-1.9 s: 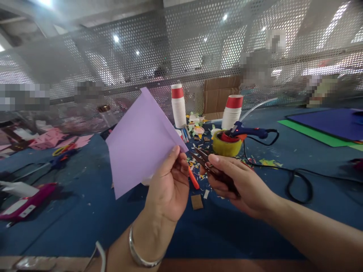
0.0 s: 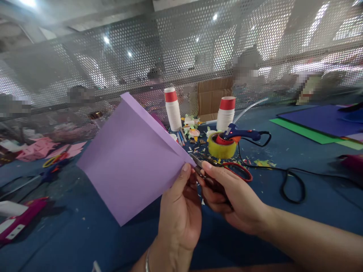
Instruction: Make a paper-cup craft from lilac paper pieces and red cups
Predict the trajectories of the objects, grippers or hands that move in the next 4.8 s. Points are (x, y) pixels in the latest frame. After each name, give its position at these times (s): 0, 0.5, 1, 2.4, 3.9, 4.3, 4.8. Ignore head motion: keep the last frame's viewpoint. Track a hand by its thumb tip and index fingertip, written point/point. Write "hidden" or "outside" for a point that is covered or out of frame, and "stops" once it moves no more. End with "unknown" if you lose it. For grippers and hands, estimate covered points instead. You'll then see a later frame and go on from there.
lilac paper sheet: (132, 159) (137, 157) (96, 170) (176, 128) hidden (155, 110) (163, 122)
small dark red scissors: (209, 178) (208, 178) (207, 178) (219, 160) (208, 196) stops
large scissors with yellow and red handles: (234, 171) (234, 171) (234, 171) (234, 171) (227, 163) (238, 149) (235, 173)
left hand: (188, 164)/(185, 161) (186, 163)/(184, 161) (190, 163)/(186, 161) (159, 165)/(152, 172) unknown
right hand: (201, 160)/(205, 185) (201, 162)/(204, 186) (202, 162)/(206, 186) (214, 163)/(214, 154) (227, 163)/(221, 153) (229, 159)/(235, 138) (227, 173)/(228, 156)

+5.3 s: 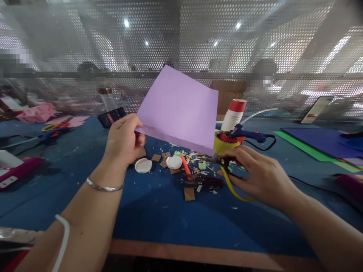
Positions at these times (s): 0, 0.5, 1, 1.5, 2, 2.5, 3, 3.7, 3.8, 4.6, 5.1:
lilac paper sheet: (180, 110) (181, 114) (181, 117) (185, 118) (187, 116) (189, 116) (187, 116) (190, 114) (193, 109) (193, 116) (195, 112)
left hand: (143, 123)/(138, 128) (145, 125)/(138, 130) (147, 126)/(140, 131) (150, 128)/(144, 133) (152, 128)/(146, 133) (153, 129)/(148, 133) (155, 129)/(150, 133) (157, 128)/(153, 132) (157, 128)/(154, 130) (160, 128)/(157, 132) (159, 128)/(158, 131)
right hand: (226, 168)/(224, 157) (226, 171)/(224, 163) (224, 174)/(224, 167) (224, 175)/(225, 168) (221, 175)/(224, 169) (222, 175)/(224, 168) (221, 174)/(223, 167) (220, 175)/(224, 170) (220, 175)/(223, 170) (222, 175)/(226, 172) (221, 174)/(225, 170)

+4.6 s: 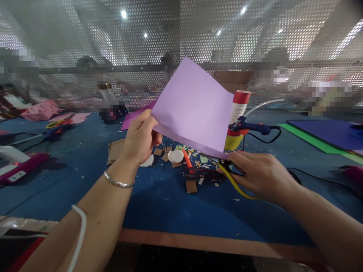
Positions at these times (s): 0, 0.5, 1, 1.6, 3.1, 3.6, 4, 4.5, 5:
lilac paper sheet: (194, 108) (196, 103) (193, 67) (191, 61) (148, 106) (148, 108) (146, 104) (117, 105) (119, 105)
large scissors with yellow and red handles: (230, 168) (231, 167) (238, 154) (244, 149) (219, 161) (221, 156) (221, 156) (222, 157) (223, 158)
left hand: (160, 121)/(157, 125) (159, 121)/(158, 124) (158, 118)/(157, 115) (217, 148)/(213, 137) (185, 122)/(180, 124) (193, 124)/(187, 127) (193, 125)/(187, 128) (198, 126)/(195, 131) (199, 126)/(195, 133)
right hand: (224, 167)/(228, 165) (222, 166)/(226, 162) (229, 153)/(233, 150) (218, 140)/(228, 147) (208, 152)/(197, 164) (210, 146)/(205, 169) (210, 142)/(201, 163) (214, 139)/(205, 167) (213, 138)/(205, 165)

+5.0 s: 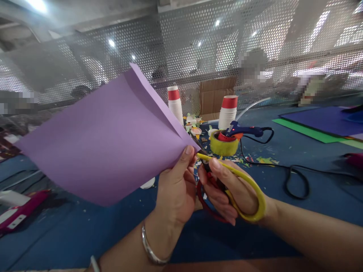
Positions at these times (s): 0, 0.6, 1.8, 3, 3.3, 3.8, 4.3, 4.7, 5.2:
lilac paper sheet: (113, 140) (120, 134) (160, 166) (158, 180) (159, 182) stops
large scissors with yellow and red handles: (221, 175) (221, 174) (227, 178) (222, 185) (222, 185) (220, 188) (221, 187) (219, 188) (219, 191)
left hand: (193, 145)/(190, 152) (193, 145)/(188, 149) (179, 146)/(193, 135) (170, 148)/(179, 153) (173, 151)/(181, 156) (174, 150)/(181, 156) (174, 150)/(180, 152) (173, 152)/(180, 157) (173, 153)/(181, 158)
right hand: (207, 157)/(205, 184) (206, 158)/(204, 182) (206, 174)/(216, 188) (222, 175)/(206, 196) (213, 173)/(207, 196) (205, 179)/(212, 198) (203, 176)/(213, 198) (205, 175)/(211, 199) (199, 183)/(210, 200)

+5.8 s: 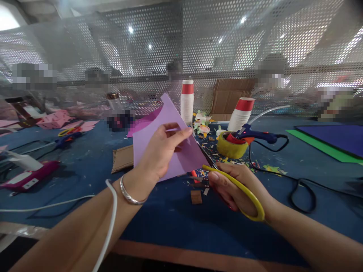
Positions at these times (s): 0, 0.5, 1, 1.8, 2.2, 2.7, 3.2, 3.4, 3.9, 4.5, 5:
lilac paper sheet: (167, 142) (90, 53) (142, 113) (175, 150) (176, 153) (174, 153) (179, 167) (180, 174) (185, 182) (183, 181) (183, 178)
large scissors with yellow and red handles: (223, 178) (221, 184) (226, 183) (224, 184) (220, 179) (221, 184) (233, 206) (241, 219) (244, 227) (252, 247) (251, 248)
left hand: (190, 128)/(177, 126) (143, 106)/(137, 103) unknown
right hand: (205, 173)/(219, 189) (203, 186)/(216, 193) (210, 186)/(221, 189) (210, 192)/(215, 175) (209, 185)/(213, 172) (209, 187)/(213, 176) (221, 204)/(221, 194) (236, 216)/(229, 209) (251, 233)/(231, 221) (257, 249)/(241, 236) (257, 250)/(239, 232)

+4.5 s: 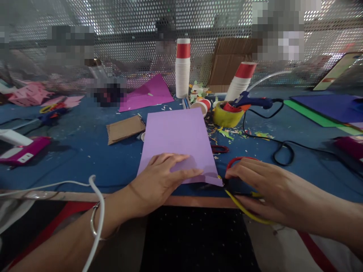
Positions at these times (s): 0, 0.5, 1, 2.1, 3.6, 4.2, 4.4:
large scissors with yellow and red handles: (235, 189) (234, 189) hidden (227, 194) (266, 194) (249, 157) (283, 151)
left hand: (182, 179)/(201, 174) (175, 179)/(202, 179) (191, 193)/(205, 175) (193, 222)/(206, 173) (195, 215)/(207, 173) (189, 185)/(187, 181) (190, 179)/(186, 180)

